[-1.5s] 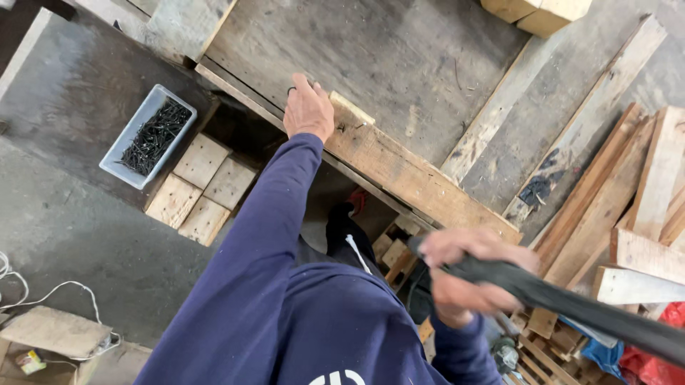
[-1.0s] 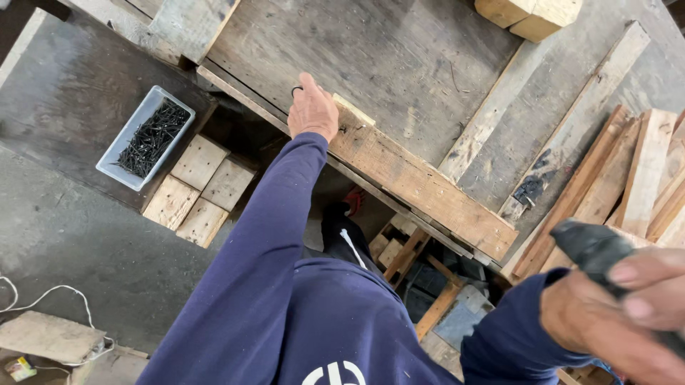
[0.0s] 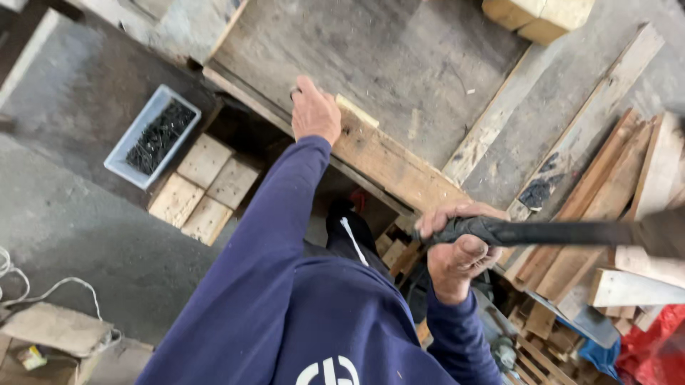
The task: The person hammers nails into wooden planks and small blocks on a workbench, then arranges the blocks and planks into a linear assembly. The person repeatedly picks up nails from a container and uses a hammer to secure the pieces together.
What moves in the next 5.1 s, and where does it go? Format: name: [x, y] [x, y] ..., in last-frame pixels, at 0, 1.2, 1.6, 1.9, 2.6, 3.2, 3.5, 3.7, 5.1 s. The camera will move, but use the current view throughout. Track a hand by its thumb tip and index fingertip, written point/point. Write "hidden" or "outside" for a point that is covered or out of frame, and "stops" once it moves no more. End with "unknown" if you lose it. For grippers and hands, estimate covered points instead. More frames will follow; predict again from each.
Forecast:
claw hammer with black grip: [578, 232] [386, 193] [388, 199] [383, 198] [377, 203] [374, 194] [395, 197] [391, 190] [387, 194]
small dark nail: hidden [325, 118] [329, 116] [328, 119] [338, 126] [345, 135] stops
left hand: [325, 88]/[311, 85] [318, 116]/[323, 119] [333, 123]/[331, 116] [328, 123]/[335, 120] [338, 132]/[338, 123] [342, 139]/[344, 131] [346, 92]/[343, 84] [358, 91]/[355, 92] [340, 73]/[350, 91]
right hand: [464, 244]/[455, 218] [379, 219]/[378, 228] [381, 224]/[379, 231] [378, 222]/[378, 230] [369, 230]/[369, 238] [373, 230]/[372, 235] [384, 233]/[384, 237] [388, 225]/[385, 226] [382, 220]/[381, 223]

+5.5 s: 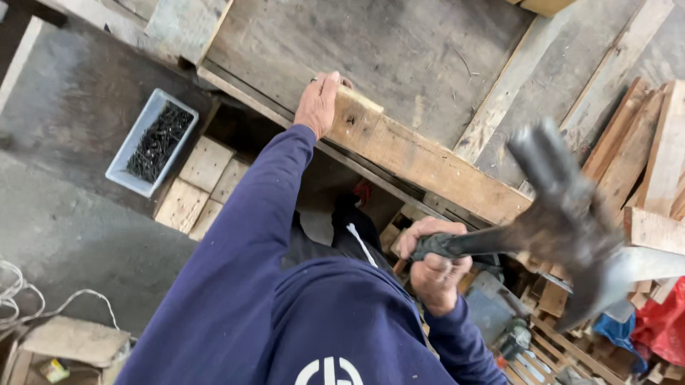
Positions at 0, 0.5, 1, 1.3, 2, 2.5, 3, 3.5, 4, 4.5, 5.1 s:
claw hammer with black grip: [514, 237] [384, 179] [495, 132] stops
plank with three blocks nailed on: [428, 163] [428, 163] [421, 168] [411, 170] [611, 25] [646, 43] outside outside outside outside outside
left hand: [337, 68]/[350, 83] [333, 68]/[343, 82] [427, 146]/[406, 132] [411, 168]/[371, 144] [667, 57]/[675, 21] [562, 107]/[546, 99] outside outside outside outside outside
right hand: [435, 249]/[411, 229] [384, 212]/[374, 226] [504, 166]/[517, 155] [458, 189]/[465, 169] [547, 153]/[544, 156] [609, 98]/[604, 106] outside outside outside outside outside

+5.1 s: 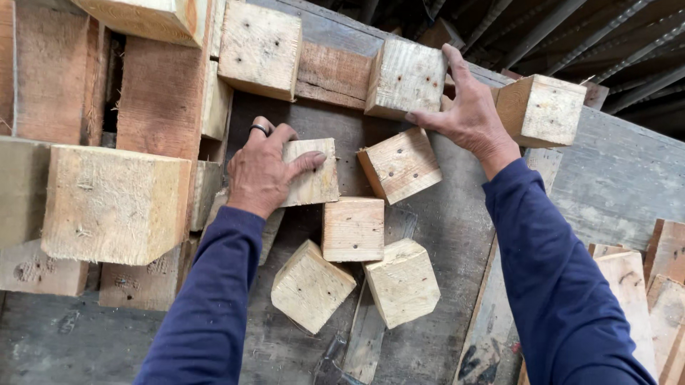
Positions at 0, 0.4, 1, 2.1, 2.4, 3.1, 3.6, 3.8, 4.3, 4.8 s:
dark weathered wood block: [268, 230] [268, 230] [268, 230] [268, 230] [268, 230] [258, 280] outside outside outside outside
yellowish chamfered wood block: [401, 282] [401, 282] [401, 282] [401, 282] [401, 282] [363, 328] [360, 369] outside outside outside
whitish square wood block: [307, 171] [305, 170] [304, 169] [310, 164] [301, 180] [293, 188] stops
pinkish wood block with nail holes: [401, 165] [401, 165] [401, 165] [392, 165] [383, 168] [394, 176] hidden hidden hidden hidden
left hand: [325, 160]/[294, 142] [321, 145]/[299, 149] [323, 133]/[294, 139] [325, 131]/[294, 146] [301, 160]/[258, 118] [242, 247]/[249, 216] [215, 369]/[216, 333] outside outside [295, 339]/[263, 257]
right hand: [393, 113]/[440, 23] [371, 125]/[426, 18] [368, 116]/[422, 17] [346, 179]/[382, 113] [340, 185]/[366, 118] outside/[370, 297] outside/[387, 365] outside outside outside

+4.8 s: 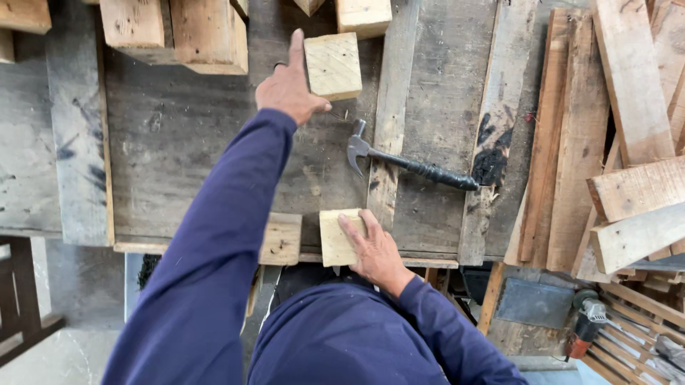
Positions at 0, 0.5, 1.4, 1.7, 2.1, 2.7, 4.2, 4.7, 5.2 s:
pale chamfered wood block: [333, 66] [323, 86] [339, 215] [345, 217] [341, 239] [334, 230] [340, 241] [341, 248] [341, 248]
yellowish chamfered wood block: [344, 236] [342, 236] [432, 250] [439, 244] [443, 249] [446, 247] [446, 253] [448, 253] [451, 262]
reddish-brown wooden plank: [642, 188] [642, 188] [642, 188] [642, 188] [642, 188] [642, 188] [642, 188] [642, 188] [666, 180]
left hand: [331, 111]/[293, 34] [334, 122]/[290, 66] [362, 265]/[347, 247] [325, 244]/[350, 185] [332, 266]/[340, 210] [321, 254]/[328, 205] [258, 273]/[240, 204] [433, 267]/[432, 254] [603, 185]/[584, 179]
right hand: [355, 261]/[343, 219] [350, 260]/[342, 219] [426, 275]/[458, 230] [439, 265]/[452, 221] [450, 265]/[450, 223] [460, 260]/[451, 221] [344, 269]/[340, 218] [471, 254]/[475, 239] [534, 262]/[526, 252]

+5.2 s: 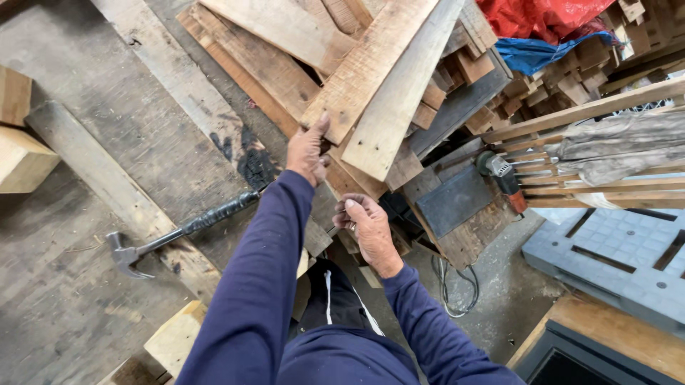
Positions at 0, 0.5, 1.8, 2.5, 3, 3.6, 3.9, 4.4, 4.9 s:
yellowish chamfered wood block: [304, 260] [304, 260] [304, 260] [219, 300] [215, 302] [267, 285] [258, 286] [269, 265] [278, 249]
reddish-brown wooden plank: [369, 62] [265, 255] outside outside outside outside outside outside outside
left hand: [326, 108]/[323, 112] [125, 352]/[125, 333] outside outside outside outside outside outside outside
right hand: [351, 202]/[344, 198] [445, 210]/[412, 185] [270, 343]/[270, 317] [261, 316]/[237, 305] [257, 305]/[212, 255] [298, 297]/[274, 287] [289, 294]/[259, 269] [298, 281]/[264, 253] [311, 247]/[261, 227]

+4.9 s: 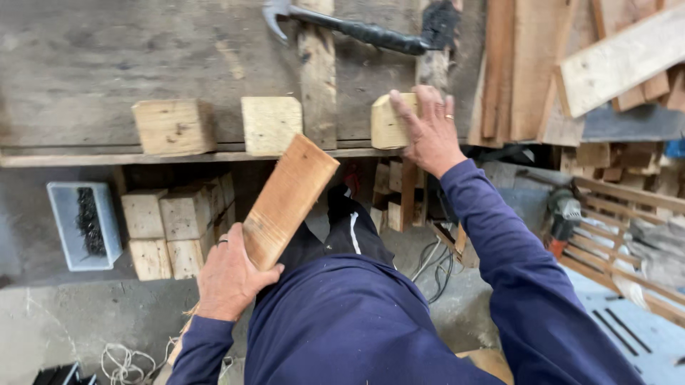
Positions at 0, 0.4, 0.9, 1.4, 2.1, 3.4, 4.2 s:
dark weathered wood block: [173, 127] [173, 127] [179, 104] [298, 125] [245, 118] [268, 116] [268, 116]
pale chamfered wood block: [272, 125] [272, 125] [272, 125] [255, 123] [206, 109] [169, 137] [159, 112]
reddish-brown wooden plank: [262, 244] [221, 265] [170, 257] [132, 216] [134, 213] [84, 174] [276, 138]
left hand: [279, 271]/[237, 225] [241, 290]/[190, 257] [197, 278]/[141, 248] [173, 219]/[124, 189] [162, 221]/[113, 198] [127, 199]/[45, 148] [313, 166]/[319, 99]
right hand: [407, 147]/[395, 89] [272, 174]/[251, 104] [220, 150]/[202, 74] [316, 163]/[309, 101] [272, 154]/[255, 90] [182, 157]/[153, 91] [427, 141]/[435, 132]

